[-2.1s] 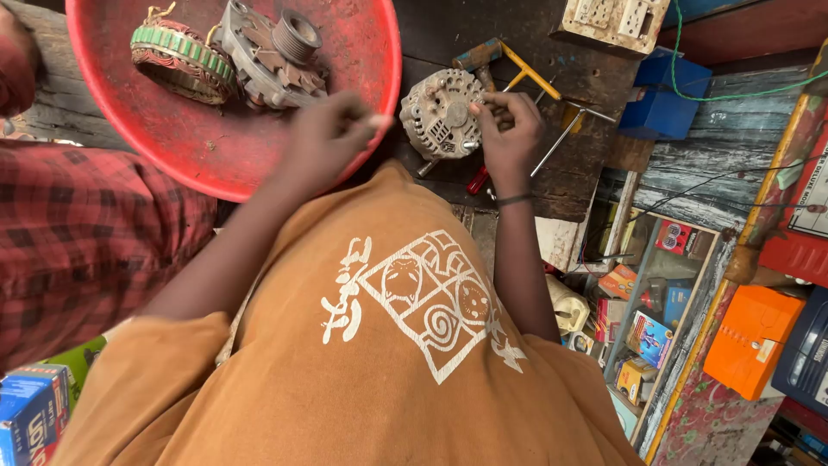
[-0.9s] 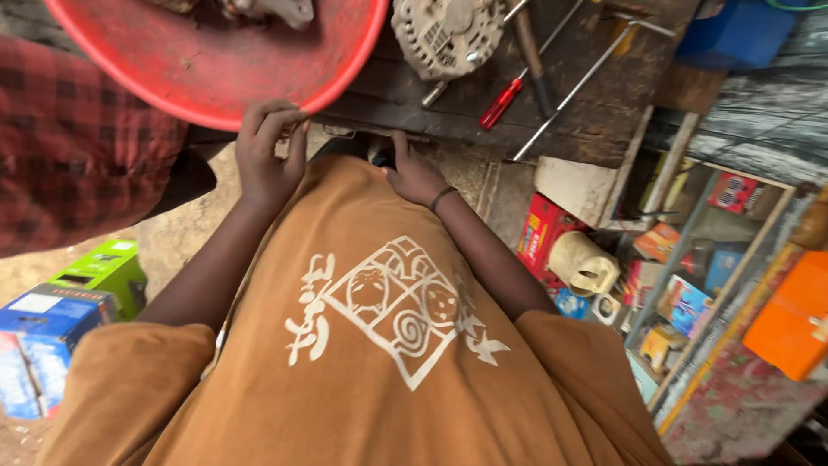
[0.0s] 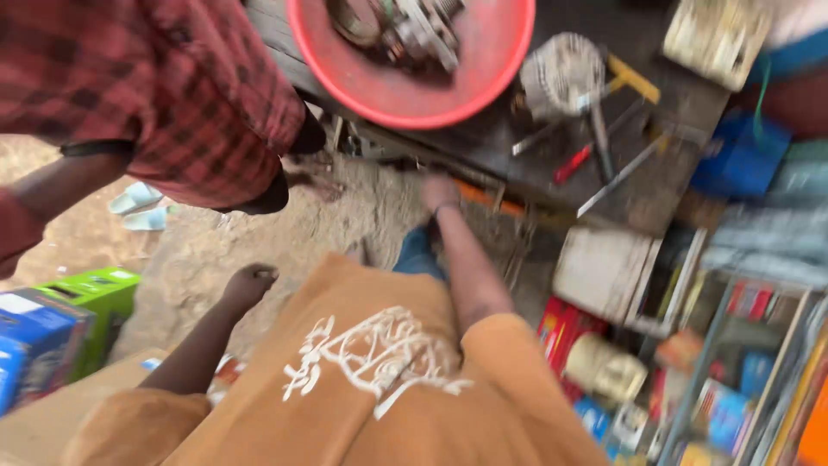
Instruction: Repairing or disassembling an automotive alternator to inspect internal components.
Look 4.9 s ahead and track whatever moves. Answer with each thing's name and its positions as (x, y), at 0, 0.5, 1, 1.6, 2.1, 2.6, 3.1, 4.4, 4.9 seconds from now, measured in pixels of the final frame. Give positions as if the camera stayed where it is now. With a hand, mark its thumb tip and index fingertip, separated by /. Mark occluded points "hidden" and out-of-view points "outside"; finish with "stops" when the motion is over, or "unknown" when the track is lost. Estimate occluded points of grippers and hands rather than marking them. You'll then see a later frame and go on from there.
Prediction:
wooden tool drawer: (420, 166) (439, 179) (430, 173) (429, 182) (429, 184) (427, 196) stops
left hand: (276, 283)/(274, 280) (253, 306)/(251, 309) (339, 212)/(336, 226) (358, 192)/(341, 192) (353, 201)/(358, 207) (341, 242)/(338, 255) (343, 247)/(343, 251) (341, 239)/(326, 237) (336, 238)/(326, 240)
right hand: (425, 196)/(428, 195) (427, 212)/(430, 210) (406, 238)/(414, 229) (481, 227)/(489, 238) (478, 240)/(489, 254) (465, 281)/(476, 295) (462, 285)/(475, 296) (460, 275)/(466, 297) (459, 278)/(466, 298)

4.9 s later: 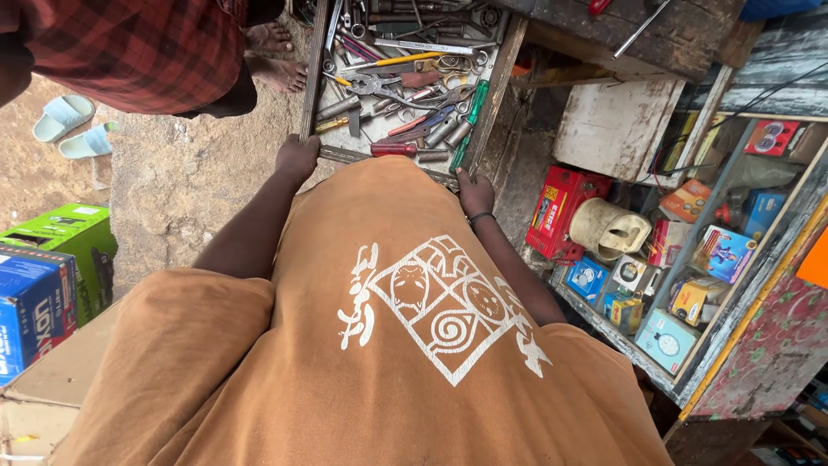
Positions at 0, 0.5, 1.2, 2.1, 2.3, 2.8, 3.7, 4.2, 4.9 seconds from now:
wooden tool drawer: (405, 87) (404, 88) (395, 94) (395, 94) (395, 94) (391, 71) (394, 54) (380, 39) hidden
small silver spanner: hidden hidden hidden hidden outside (517, 75) (508, 3) (534, 12) (554, 23)
left hand: (315, 137)/(301, 143) (314, 139)/(300, 145) (272, 165)/(285, 180) (298, 169)/(296, 173) (311, 145)/(306, 150) (323, 124)/(313, 125) (372, 71)/(357, 76) (407, 27)/(400, 21) outside
right hand: (459, 168)/(468, 189) (458, 169)/(470, 189) (390, 23)/outside outside outside (530, 64)/(527, 66) outside outside (561, 10)/(558, 9)

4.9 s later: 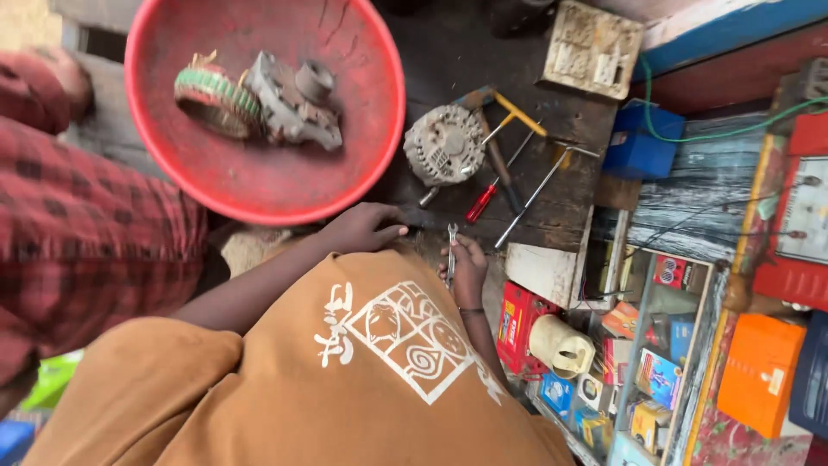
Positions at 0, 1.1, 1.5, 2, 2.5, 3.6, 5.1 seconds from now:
small silver spanner: (452, 252) (475, 157) (481, 143) (474, 146) (465, 136) (404, 139) hidden
left hand: (404, 233)/(401, 227) (448, 190)/(444, 120) (464, 183)/(443, 99) (448, 184)/(442, 111) (440, 187)/(443, 115) (446, 155)/(446, 117) (450, 179)/(448, 104)
right hand: (454, 245)/(453, 240) (473, 156)/(471, 151) (474, 138)/(471, 135) (468, 138)/(473, 142) (468, 109)/(476, 120) (381, 134)/(403, 141) (454, 124)/(464, 125)

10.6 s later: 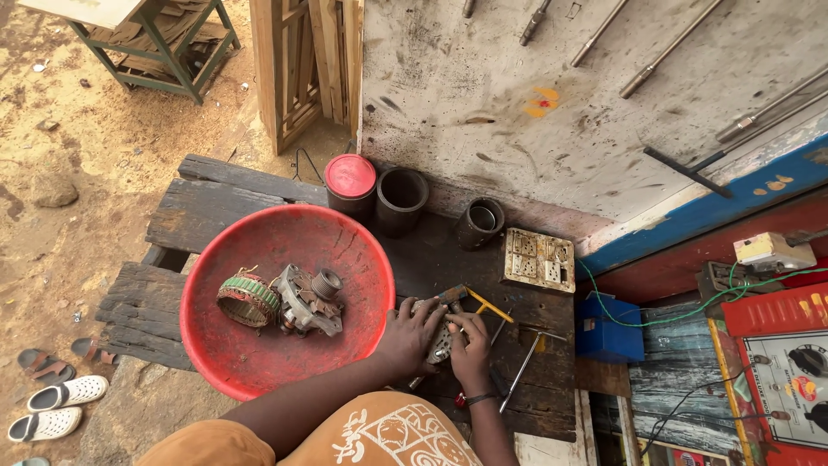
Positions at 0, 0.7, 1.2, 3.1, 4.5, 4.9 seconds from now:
round grey alternator rear housing: (440, 340) (437, 340) hidden (446, 324) (432, 333) (432, 323)
left hand: (433, 373)/(441, 306) (432, 372)/(440, 305) (393, 316)/(373, 312) (395, 321)/(402, 312) (423, 339)/(441, 285) (426, 336)/(422, 282)
right hand: (451, 323)/(447, 314) (451, 328)/(446, 318) (362, 337)/(363, 315) (364, 311)/(370, 285) (458, 335)/(454, 335) (445, 329)/(441, 330)

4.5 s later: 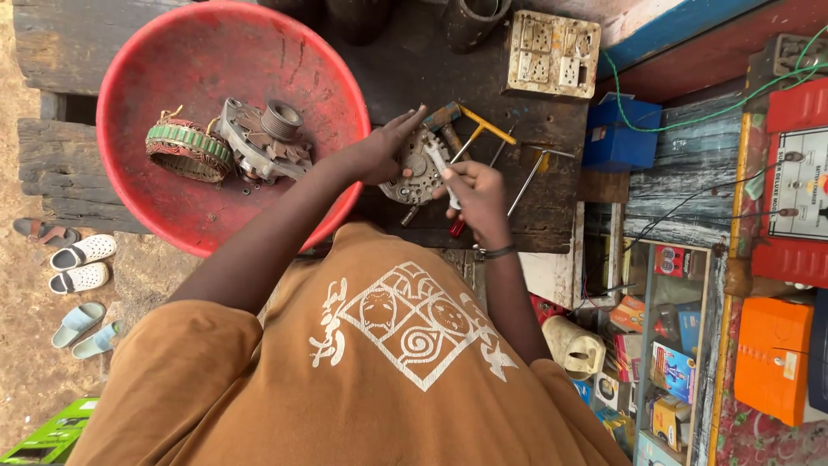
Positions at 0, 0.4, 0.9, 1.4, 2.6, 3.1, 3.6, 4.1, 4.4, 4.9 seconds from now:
round grey alternator rear housing: (417, 170) (414, 159) (412, 162) (410, 161) (411, 162) (410, 160) (409, 159) (406, 160) stops
small silver spanner: (442, 172) (428, 171) (432, 173) (437, 124) (451, 123) (443, 118) (439, 132) (424, 128) (428, 132) (413, 121)
left hand: (406, 177)/(422, 107) (408, 176)/(395, 106) (414, 197)/(392, 125) stops
right hand: (447, 170)/(443, 171) (430, 165)/(427, 166) (434, 164)/(432, 163) (410, 139)/(429, 132) (425, 136)/(430, 119) (420, 133)/(428, 121) (421, 135)/(422, 126) (414, 136)/(415, 122) (417, 136)/(417, 125) (402, 128)/(401, 117)

